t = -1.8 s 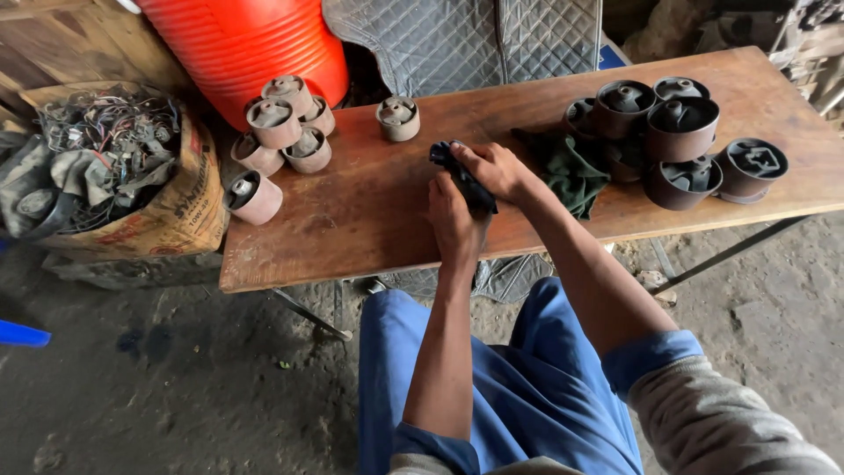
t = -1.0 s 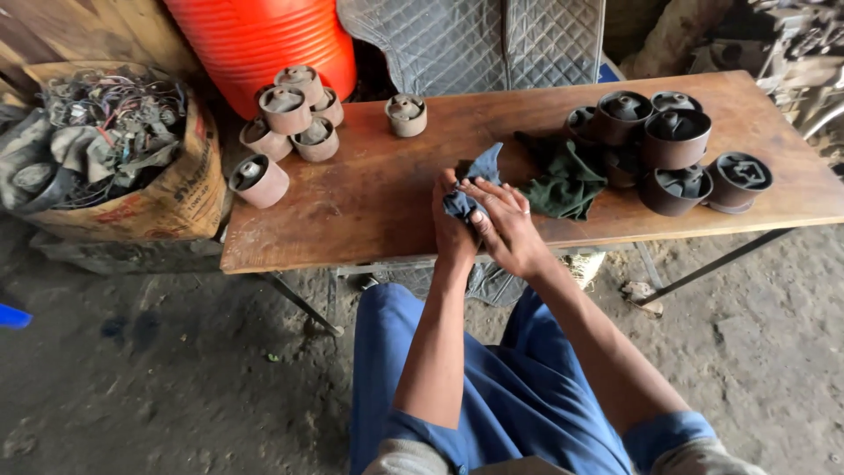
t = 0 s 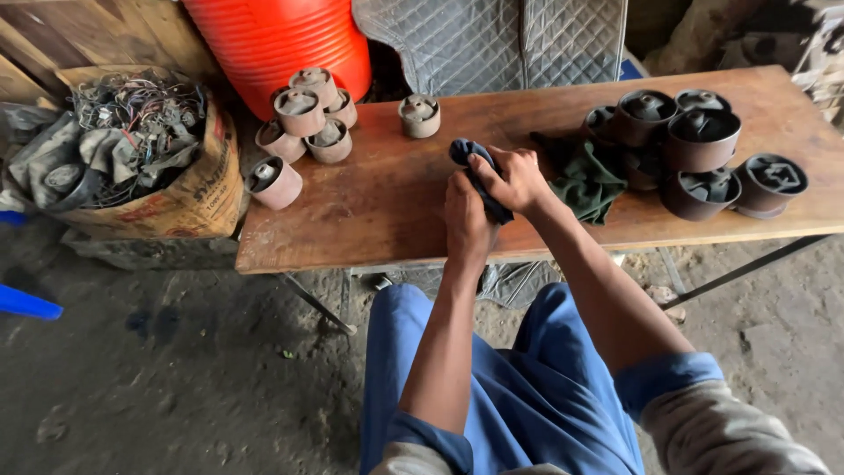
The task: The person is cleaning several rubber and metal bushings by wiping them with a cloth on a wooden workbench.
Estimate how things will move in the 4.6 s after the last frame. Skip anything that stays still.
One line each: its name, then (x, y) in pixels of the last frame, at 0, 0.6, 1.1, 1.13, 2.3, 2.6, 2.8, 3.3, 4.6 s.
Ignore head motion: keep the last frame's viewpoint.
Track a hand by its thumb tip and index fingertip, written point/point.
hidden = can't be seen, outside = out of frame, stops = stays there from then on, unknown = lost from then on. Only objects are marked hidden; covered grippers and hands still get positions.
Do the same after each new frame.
dark blue wiping cloth: (477, 175) (475, 185) (564, 219) (566, 220) (488, 178) (493, 176) (492, 175) (513, 207) (498, 199)
round metal and rubber bushing: hidden hidden (488, 199) (489, 199) hidden hidden hidden (489, 191) (486, 181)
left hand: (497, 203)/(473, 178) (479, 194)/(470, 176) (505, 199)/(470, 194) (506, 199)/(473, 195) (509, 200)/(483, 173) (509, 197)/(485, 174) (509, 195)/(490, 176) (509, 219)/(481, 178) (481, 167)/(477, 154)
right hand: (468, 160)/(491, 177) (476, 214)/(470, 194) (585, 212)/(574, 198) (584, 213)/(574, 199) (483, 154)/(496, 181) (484, 151)/(492, 180) (492, 180)/(503, 182) (515, 229)/(516, 230) (499, 212)/(498, 184)

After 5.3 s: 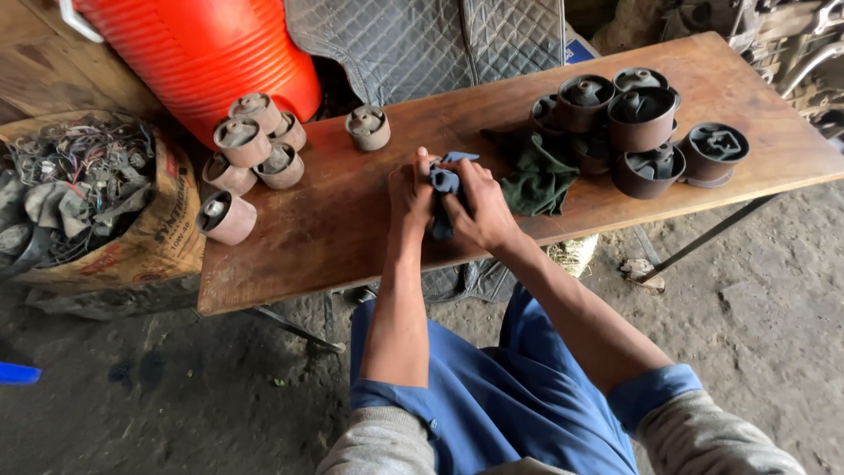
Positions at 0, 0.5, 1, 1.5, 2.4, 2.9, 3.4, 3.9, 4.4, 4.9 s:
dark blue wiping cloth: (444, 185) (443, 212) (461, 224) (478, 188) (440, 172) (452, 188) (450, 188) (455, 190) (466, 201) (481, 169)
round metal and rubber bushing: (437, 175) (443, 173) (447, 182) (448, 182) (432, 175) (435, 178) (440, 178) (442, 175) (451, 176) (454, 180)
left hand: (422, 146)/(446, 163) (438, 142)/(451, 154) (435, 132)/(459, 155) (435, 134)/(452, 161) (419, 139)/(425, 168) (423, 138)/(428, 167) (432, 138)/(433, 165) (424, 133)/(430, 164) (440, 131)/(457, 159) (439, 141)/(446, 164)
right hand: (447, 197)/(442, 170) (446, 213)/(438, 196) (465, 228)/(460, 202) (489, 186)/(474, 168) (443, 196)/(437, 160) (453, 215)/(446, 190) (443, 201)/(447, 158) (454, 213)/(454, 179) (468, 222)/(457, 193) (476, 172)/(464, 159)

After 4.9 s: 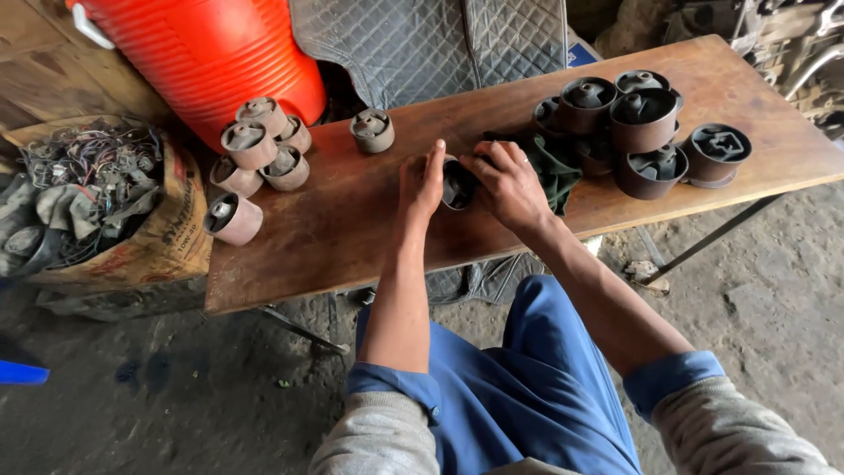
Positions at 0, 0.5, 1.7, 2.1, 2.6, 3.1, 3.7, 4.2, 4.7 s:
dark blue wiping cloth: (483, 172) (475, 188) (477, 201) (479, 219) (462, 187) (461, 178) (458, 192) (471, 188) (461, 180)
right hand: (478, 175)/(466, 162) (468, 194)/(465, 172) (472, 191)/(482, 174) (457, 206)/(470, 204) (456, 196)/(459, 164) (459, 169)/(474, 166) (448, 220)/(446, 197) (475, 200)/(467, 197) (456, 198)/(442, 184)

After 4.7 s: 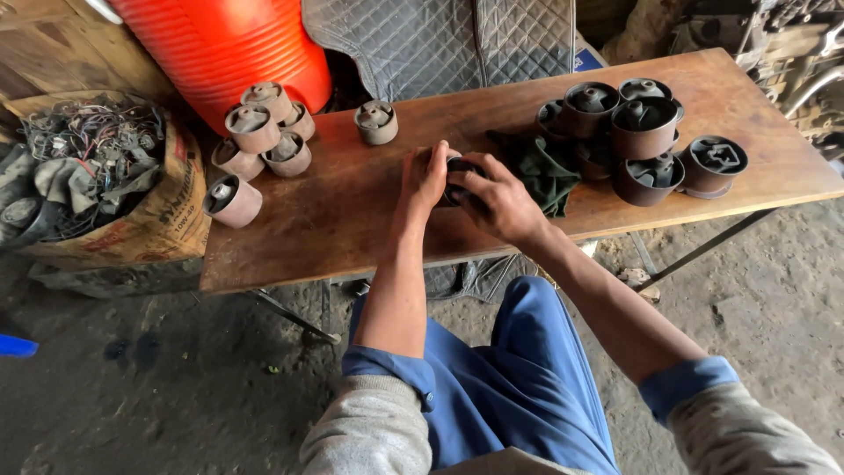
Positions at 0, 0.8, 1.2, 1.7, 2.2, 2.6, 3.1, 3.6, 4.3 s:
dark blue wiping cloth: (464, 175) (464, 174) (458, 174) (468, 172) (508, 193) (477, 200) (488, 185) (487, 183) (452, 194)
left hand: (449, 139)/(462, 156) (445, 147)/(460, 159) (449, 147)/(458, 155) (448, 153)/(462, 158) (449, 156)/(443, 149) (439, 147)/(427, 176) (467, 156)/(467, 160) (439, 154)/(457, 162) (448, 159)/(463, 159)
right hand: (458, 194)/(445, 178) (461, 167)/(471, 158) (454, 187)/(450, 188) (466, 170)/(477, 160) (496, 189)/(507, 180) (457, 210)/(465, 170) (473, 189)/(480, 169) (469, 186)/(486, 169) (449, 204)/(452, 177)

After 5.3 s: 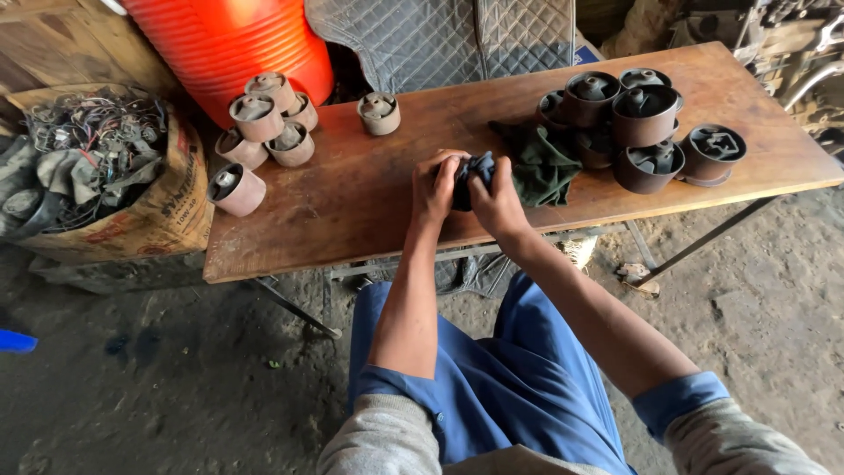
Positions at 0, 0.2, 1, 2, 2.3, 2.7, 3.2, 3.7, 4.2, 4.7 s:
dark blue wiping cloth: (476, 174) (464, 181) (469, 176) (489, 169) (462, 192) (474, 177) (483, 185) (475, 209) (467, 180) (467, 179)
right hand: (475, 174)/(489, 170) (460, 193)/(471, 176) (464, 189)/(482, 181) (480, 186)/(488, 162) (455, 203)/(449, 190) (476, 178)/(468, 162) (479, 186)/(483, 175) (463, 213)/(461, 195) (471, 183)/(455, 165) (472, 183)/(472, 167)

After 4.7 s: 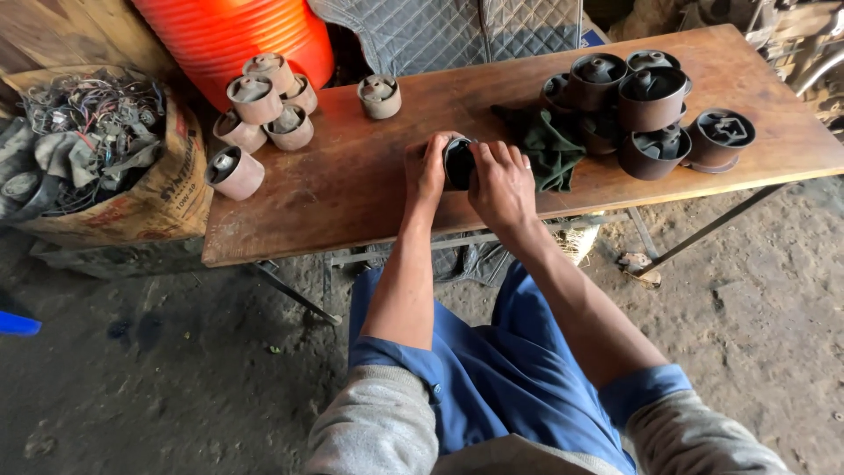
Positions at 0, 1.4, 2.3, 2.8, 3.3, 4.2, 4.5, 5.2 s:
dark blue wiping cloth: (468, 164) (482, 188) (458, 202) (479, 172) (463, 197) (460, 197) (493, 178) (479, 183)
left hand: (447, 133)/(464, 137) (444, 137)/(462, 140) (443, 136)/(458, 139) (442, 138)/(458, 146) (440, 138)/(459, 139) (430, 133)/(455, 140) stops
right hand: (473, 168)/(474, 152) (473, 190)/(477, 181) (454, 213)/(448, 182) (472, 179)/(475, 182) (448, 200)/(451, 187) (468, 205)/(444, 181) (493, 190)/(474, 180) (446, 189)/(470, 157)

